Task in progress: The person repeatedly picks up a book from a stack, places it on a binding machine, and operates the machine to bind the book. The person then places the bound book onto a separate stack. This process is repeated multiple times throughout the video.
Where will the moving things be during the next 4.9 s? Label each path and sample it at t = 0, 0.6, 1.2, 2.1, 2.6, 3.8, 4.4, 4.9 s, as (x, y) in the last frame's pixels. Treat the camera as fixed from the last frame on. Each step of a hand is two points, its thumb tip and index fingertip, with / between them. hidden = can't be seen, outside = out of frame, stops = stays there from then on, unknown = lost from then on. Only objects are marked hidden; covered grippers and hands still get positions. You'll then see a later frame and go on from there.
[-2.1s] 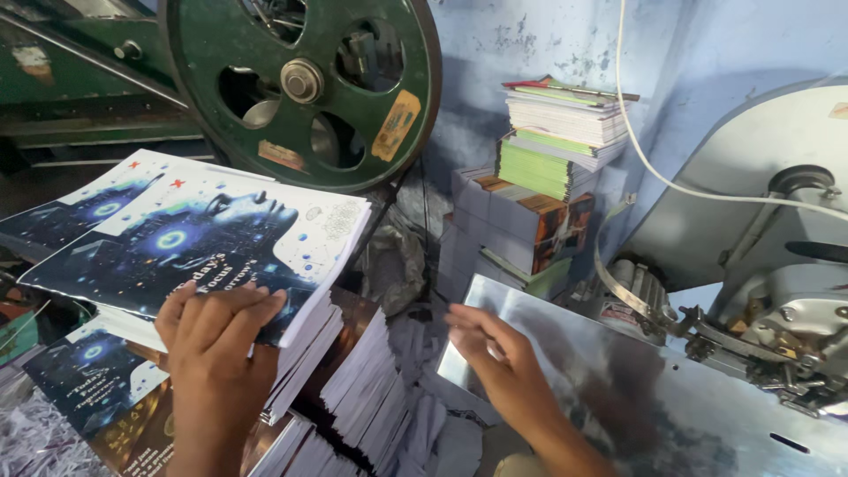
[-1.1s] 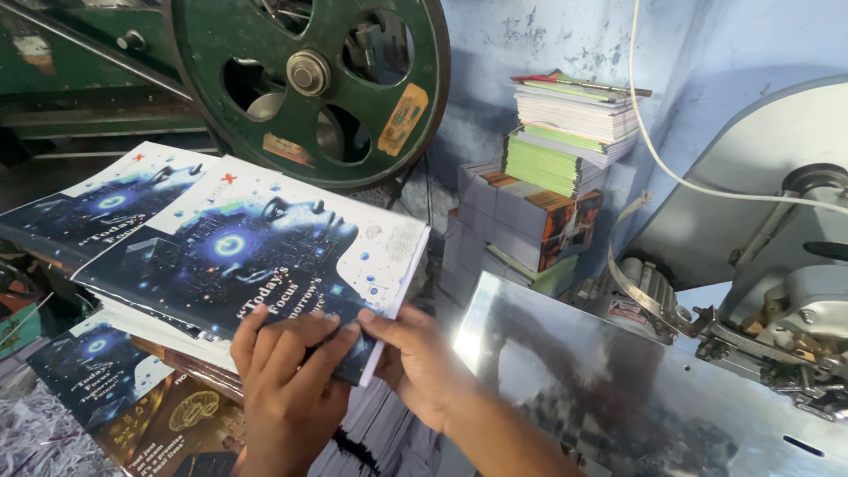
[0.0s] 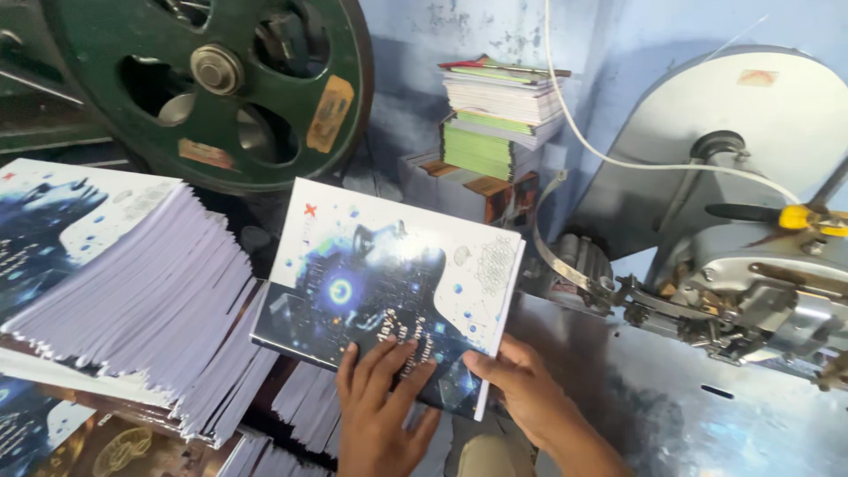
notebook with blue face and space cover: (391, 294) (508, 337) (565, 362) (594, 383) (600, 383) (596, 390) (596, 399) (588, 402)
left hand: (435, 408)/(430, 364) (536, 424)/(535, 395) (573, 429)/(579, 396) (558, 331)/(579, 288) (562, 330)/(579, 312) (529, 327)/(522, 296) (501, 376)/(500, 352) (502, 409)/(509, 385)
right hand: (471, 355)/(457, 336) (577, 398)/(563, 373) (632, 418)/(629, 403) (665, 434)/(663, 407) (672, 440)/(663, 410) (673, 443)/(666, 412) (681, 451)/(670, 410) (679, 440)/(667, 416)

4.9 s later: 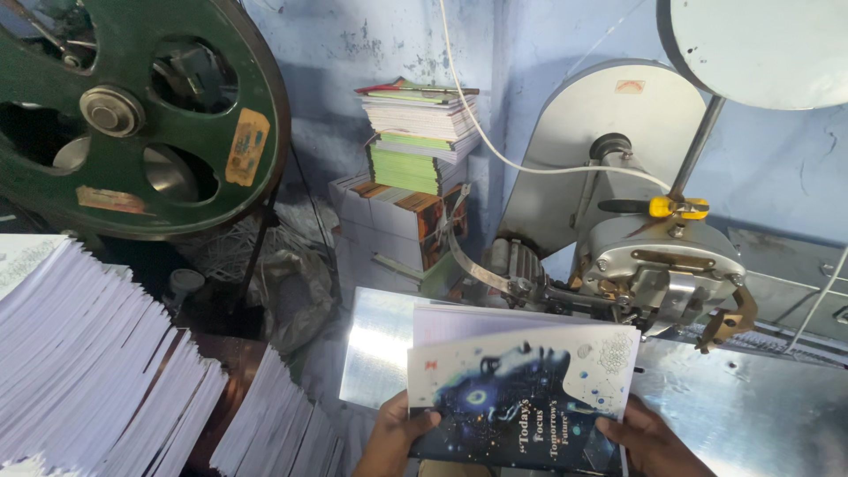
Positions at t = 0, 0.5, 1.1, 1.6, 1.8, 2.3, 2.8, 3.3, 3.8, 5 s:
notebook with blue face and space cover: (519, 395) (502, 406) (417, 381) (372, 368) (357, 350) (358, 340) (387, 350) (410, 353) (426, 358) (486, 377)
left hand: (437, 417)/(444, 392) (417, 427)/(424, 400) (350, 428)/(352, 396) (297, 437)/(293, 409) (230, 395)/(258, 383) (241, 386)/(251, 363) (302, 312)/(307, 302) (337, 295)/(333, 287) (356, 297)/(347, 283) (415, 316)/(403, 289)
right hand: (602, 415)/(594, 394) (604, 426)/(609, 357) (529, 451)/(514, 403) (485, 449)/(459, 430) (449, 441)/(434, 414) (437, 382)/(417, 363) (462, 350)/(449, 343) (478, 332)/(477, 329) (490, 337)/(512, 365) (563, 354)/(579, 377)

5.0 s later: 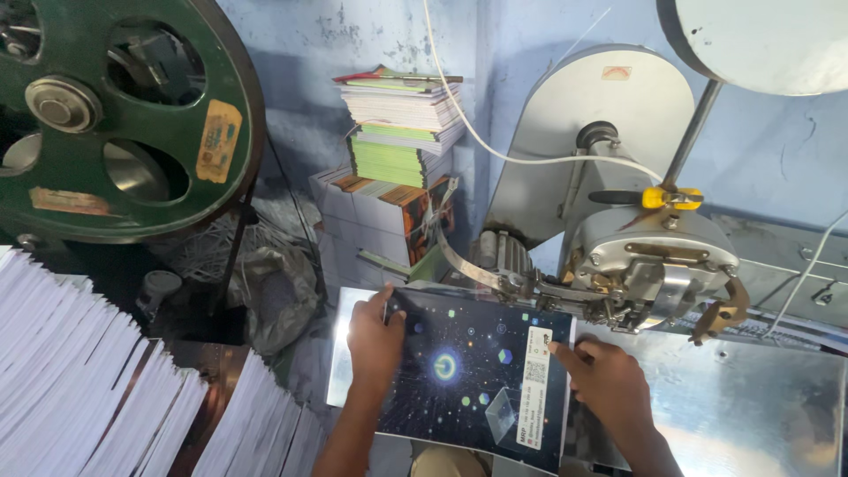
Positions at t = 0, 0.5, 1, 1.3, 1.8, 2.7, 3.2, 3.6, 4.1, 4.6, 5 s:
notebook with blue face and space cover: (474, 376) (505, 381) (525, 383) (536, 384) (549, 386) (550, 388) (564, 390) (581, 393) (610, 398) (630, 401) (638, 403)
left hand: (400, 315)/(387, 287) (428, 318)/(424, 288) (444, 318)/(440, 289) (456, 322)/(453, 292) (468, 324)/(465, 292) (471, 327)/(463, 294) (482, 332)/(478, 309) (497, 335)/(496, 311) (525, 337)/(522, 314) (542, 342)/(541, 319) (548, 343)/(546, 318)
right hand: (552, 350)/(569, 374) (586, 351)/(604, 378) (609, 356)/(624, 379) (622, 358)/(641, 381) (635, 363)/(651, 323) (652, 347)/(650, 325) (665, 350)/(660, 322) (658, 351)/(661, 319) (639, 358)/(654, 322) (657, 362)/(667, 321) (666, 362)/(679, 326)

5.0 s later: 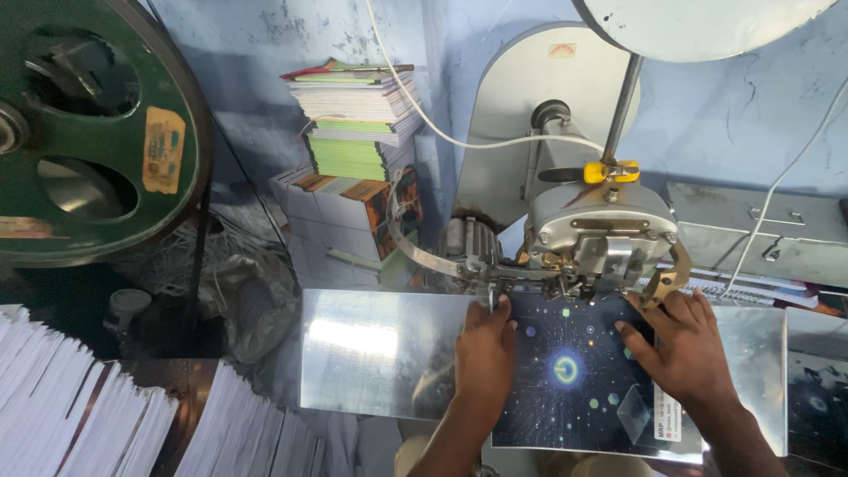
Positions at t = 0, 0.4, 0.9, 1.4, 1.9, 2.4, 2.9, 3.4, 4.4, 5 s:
notebook with blue face and space cover: (599, 375) (598, 374) (601, 374) (620, 376) (641, 379) (654, 381) (664, 383) (663, 383) (682, 383) (694, 388)
left hand: (510, 326)/(507, 301) (511, 323)/(509, 301) (514, 323)/(512, 302) (531, 327)/(529, 305) (552, 330)/(545, 302) (562, 338)/(557, 308) (570, 340)/(562, 311) (571, 341)/(563, 313) (589, 361)/(582, 316) (598, 370)/(591, 320)
right hand: (623, 332)/(634, 296) (622, 333)/(632, 295) (625, 332)/(635, 294) (593, 327)/(603, 299) (588, 318)/(601, 299) (595, 323)/(615, 297) (605, 325)/(630, 300) (605, 325)/(629, 298) (664, 353)/(657, 299) (709, 368)/(680, 306)

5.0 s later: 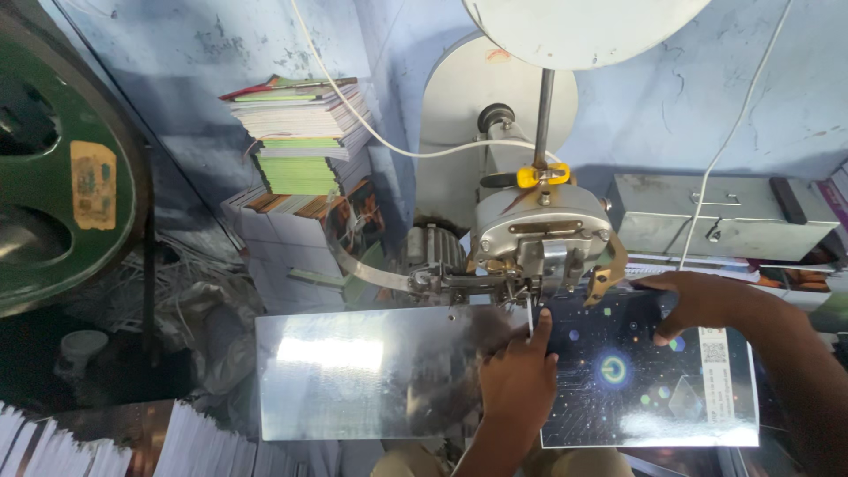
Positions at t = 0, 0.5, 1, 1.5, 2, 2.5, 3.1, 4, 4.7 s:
notebook with blue face and space cover: (645, 368) (651, 367) (669, 365) (692, 362) (724, 347) (783, 302) (794, 261) (759, 325) (747, 330)
left hand: (555, 361)/(544, 313) (557, 383)/(552, 319) (542, 371)/(548, 324) (549, 375)/(557, 335) (549, 374)/(553, 335) (552, 378)/(553, 333) (555, 380)/(553, 333) (557, 384)/(557, 338) (596, 385)/(583, 344)
right hand: (659, 347)/(630, 289) (673, 342)/(646, 295) (691, 323)/(676, 292) (721, 314)/(716, 290) (779, 308)/(795, 295) outside outside (766, 350)/(758, 325) (695, 388)/(698, 329)

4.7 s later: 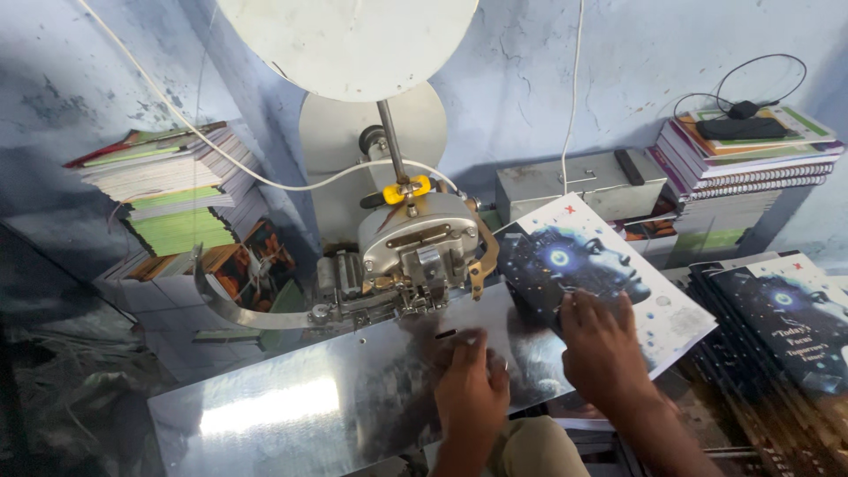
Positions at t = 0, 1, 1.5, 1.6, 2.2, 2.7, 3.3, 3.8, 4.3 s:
notebook with blue face and space cover: (603, 285) (591, 290) (588, 299) (586, 300) (588, 302) (606, 307) (700, 311) (672, 347) (633, 341)
left hand: (501, 367)/(483, 333) (529, 308)/(535, 333) (524, 310)/(526, 338) (523, 310)/(527, 337) (523, 310)/(534, 331) (528, 311)/(537, 327) (522, 322)/(532, 326) stops
right hand: (577, 346)/(569, 293) (543, 360)/(549, 302) (598, 363)/(614, 372) (611, 368)/(620, 389) (619, 371)/(605, 380) (639, 385)/(631, 377) (722, 400)/(713, 387) (683, 413)/(678, 405) (647, 391)/(643, 390)

